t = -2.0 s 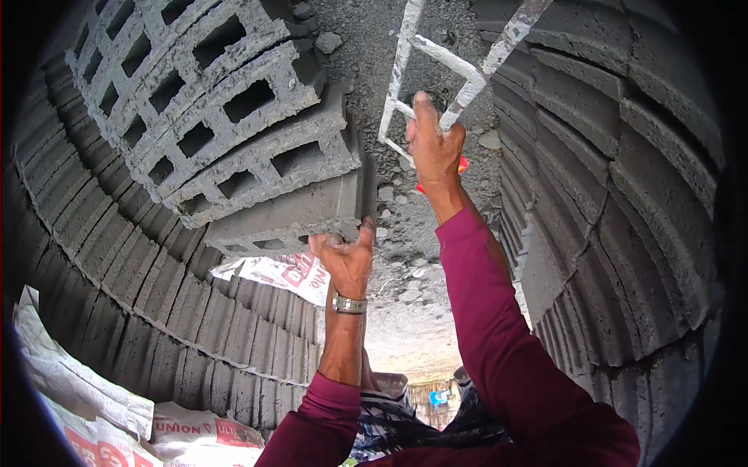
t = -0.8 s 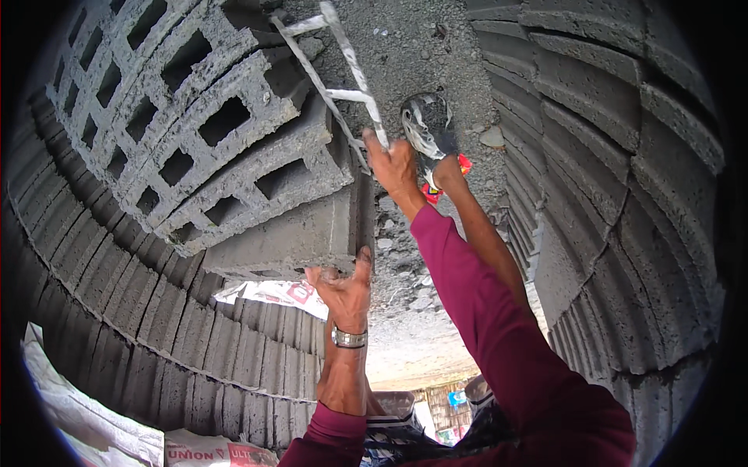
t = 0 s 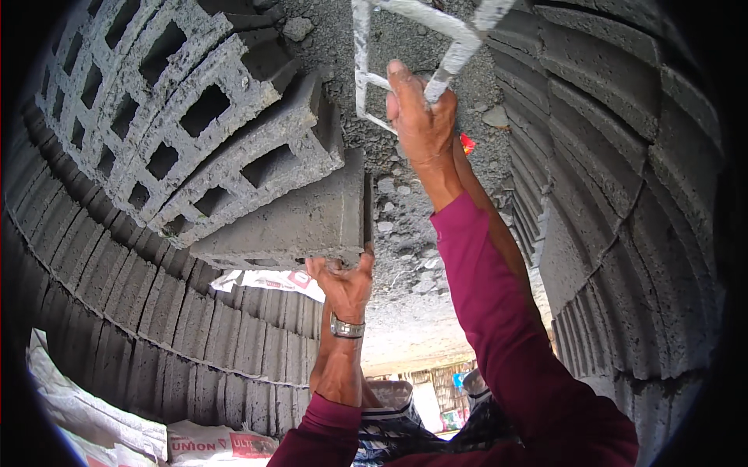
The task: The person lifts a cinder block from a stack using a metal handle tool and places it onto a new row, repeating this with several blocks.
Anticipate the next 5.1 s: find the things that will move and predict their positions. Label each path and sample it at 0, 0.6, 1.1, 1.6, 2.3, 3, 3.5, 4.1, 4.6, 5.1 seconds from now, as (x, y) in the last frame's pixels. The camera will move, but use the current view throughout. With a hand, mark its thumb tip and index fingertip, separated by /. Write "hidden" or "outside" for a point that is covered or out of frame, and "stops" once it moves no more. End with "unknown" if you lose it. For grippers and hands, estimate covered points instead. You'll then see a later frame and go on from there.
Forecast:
white metal ladder-shaped handle tool: (415, 35) (432, 39) (460, 60) (411, 90) (476, 44) (473, 15) outside outside (328, 0) outside
gray three-hole cinder block: (292, 230) (287, 233) (292, 232) (289, 232) (278, 223) (287, 234) stops
left hand: (364, 256)/(334, 249) (364, 250)/(338, 254) (367, 256)/(333, 249) (366, 257)/(335, 253) (380, 191)/(356, 210) (340, 168)/(299, 170) (316, 162)/(295, 185) (306, 189)/(288, 197) (305, 189)/(284, 200) (277, 209)/(251, 211)
right hand: (391, 72)/(385, 104) (391, 86)/(387, 119) (407, 103)/(407, 133) (377, 127)/(379, 142) (443, 92)/(434, 127) (447, 76)/(441, 125) (395, 18)/(389, 49) outside/(337, 33) (325, 32)/(330, 59) (327, 29)/(334, 56)

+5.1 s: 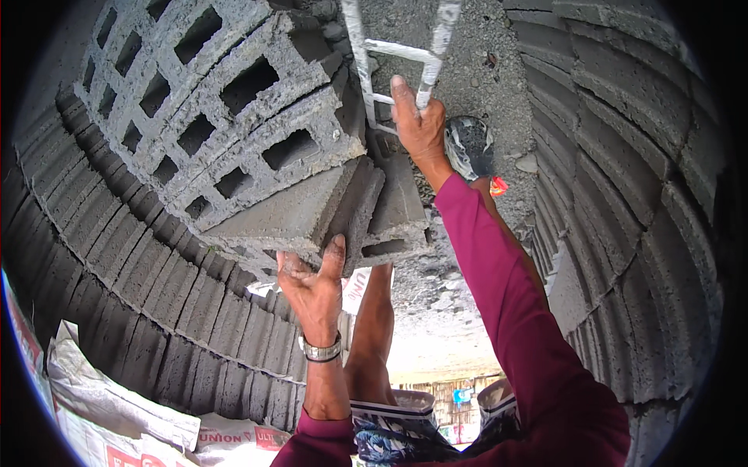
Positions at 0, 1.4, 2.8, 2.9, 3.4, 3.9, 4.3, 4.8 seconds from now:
white metal ladder-shaped handle tool: (400, 51) outside (400, 4) (400, 12) (435, 26) outside outside outside
gray three-hole cinder block: (286, 222) (321, 215) stops
gray three-hole cinder block: (233, 182) (248, 182) (260, 177) (249, 183) (245, 180) (216, 190) stops
gray three-hole cinder block: (195, 134) (195, 134) (195, 134) (195, 134) (195, 134) (195, 134) (224, 135) (216, 131)
left hand: (344, 246)/(315, 242) (303, 180)/(283, 215) (313, 180)/(287, 217) (306, 183)/(284, 222) (323, 166)/(300, 186) (305, 82)/(268, 89) (322, 81)/(298, 114) (286, 109)/(258, 147)
right hand: (395, 86)/(395, 108) (397, 22)/(388, 43) (376, 48)/(369, 69) (369, 54)/(365, 74) (435, 67)/(436, 96) (495, 19)/(491, 84) outside outside

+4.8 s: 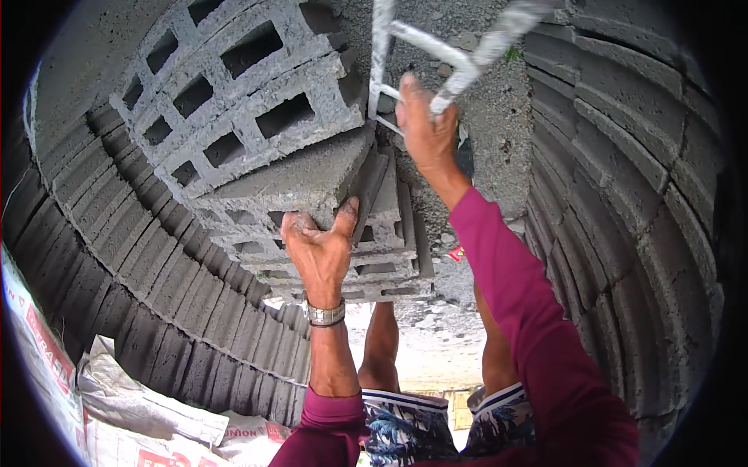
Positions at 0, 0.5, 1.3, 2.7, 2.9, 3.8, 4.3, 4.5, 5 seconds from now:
white metal ladder-shaped handle tool: (430, 47) (418, 35) outside outside outside outside outside outside outside
gray three-hole cinder block: (283, 196) (283, 193) (248, 201) stops
gray three-hole cinder block: (223, 149) (223, 149) (229, 152) (250, 149) (250, 145) (249, 142) (235, 158) stops
gray three-hole cinder block: (193, 96) (193, 96) (193, 96) (193, 96) (193, 96) (193, 96) (192, 106) (212, 100) (216, 93)
left hand: (356, 203)/(327, 224) (357, 206)/(333, 223) (349, 100)/(320, 128) (337, 150)/(299, 186) (338, 147)/(301, 185) (348, 143)/(312, 173) (317, 37)/(284, 64) (322, 57)/(296, 87) (307, 70)/(269, 102)
right hand: (412, 76)/(406, 105) (403, 75)/(398, 99) (458, 29)/(448, 74) (402, 2)/(391, 28) outside/(402, 14) outside/(419, 25) outside/(452, 12) outside/(454, 25) outside

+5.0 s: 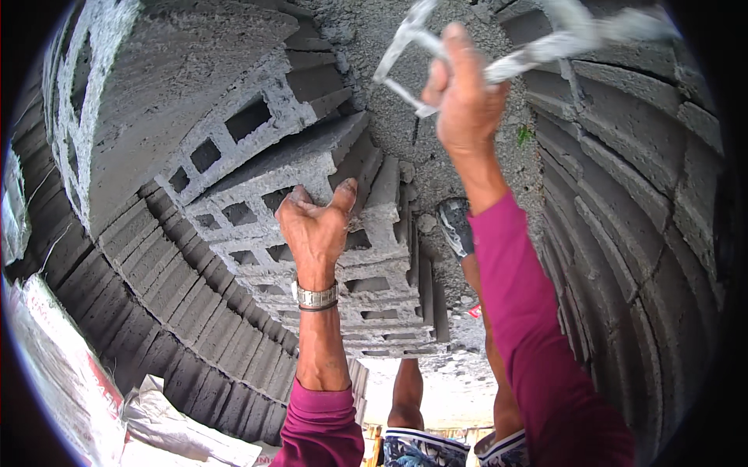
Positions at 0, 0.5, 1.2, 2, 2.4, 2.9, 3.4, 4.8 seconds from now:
white metal ladder-shaped handle tool: (497, 41) (425, 25) (418, 26) (415, 53) (386, 171) hidden hidden (59, 69)
gray three-hole cinder block: (380, 351) (380, 351) (380, 351) (380, 351) (380, 351) (380, 351) (384, 336) outside
gray three-hole cinder block: (267, 187) (271, 188) (287, 175) (268, 187) (256, 194) stops
left hand: (349, 185)/(318, 214) (352, 187)/(320, 217) (365, 184)/(329, 214) (374, 168)/(343, 194) (357, 240)/(336, 222) (352, 359)/(347, 352) (341, 339)/(325, 326) outside
right hand: (444, 40)/(427, 80) (404, 50)/(398, 78) (408, 56)/(405, 80) (445, 115)/(446, 132) (452, 216)/(486, 219) (99, 310)/(46, 269) (405, 354)/(430, 345) unknown

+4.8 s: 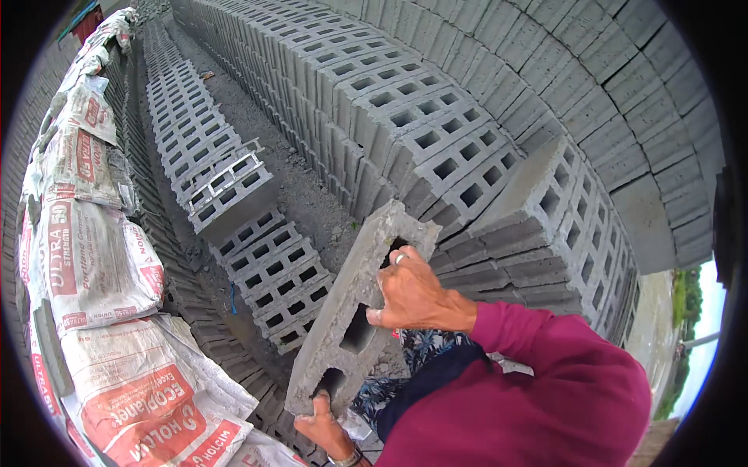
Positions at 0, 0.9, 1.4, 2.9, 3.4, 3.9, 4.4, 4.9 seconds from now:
gray three-hole cinder block: (356, 315) (510, 158) (506, 164) (531, 143) stops
gray three-hole cinder block: (540, 193) (540, 193) (540, 193) (558, 181) (533, 179) (533, 179) (538, 186) (542, 185)
gray three-hole cinder block: (579, 216) (579, 216) (579, 216) (579, 216) (559, 216) (560, 219) (572, 220) (572, 220)
left hand: (322, 394)/(324, 402) (499, 182)/(472, 216) (447, 203)/(429, 214) (323, 289)/(321, 295) (400, 296)/(393, 300) (523, 271)/(502, 267) (510, 241)/(490, 243) (508, 234)/(491, 243)
right hand: (374, 313)/(393, 286) (532, 144)/(544, 148) (530, 140)/(538, 130) (524, 214)/(533, 204) (563, 204)/(574, 191) (560, 207)/(572, 195) (552, 175)/(559, 165) (553, 164)/(557, 165)

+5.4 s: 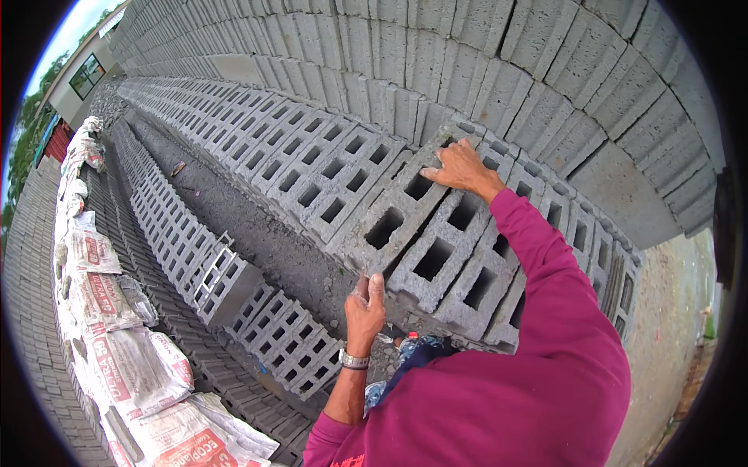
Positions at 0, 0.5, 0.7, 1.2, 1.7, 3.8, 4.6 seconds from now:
gray three-hole cinder block: (320, 371) (320, 371) (320, 371) (320, 371) (320, 371) (267, 259) (377, 190)
left hand: (383, 272)/(365, 270) (356, 320)/(358, 310) (319, 374)/(327, 379) (320, 434)/(329, 436) (300, 399)/(309, 401) (251, 334)/(253, 362) (350, 236)/(335, 238)
right hand: (426, 169)/(445, 159) (434, 161)/(451, 144) (389, 225)/(405, 207) (312, 336)/(320, 328) (334, 332)/(344, 328) (282, 240)/(298, 219) (411, 151)/(424, 136)

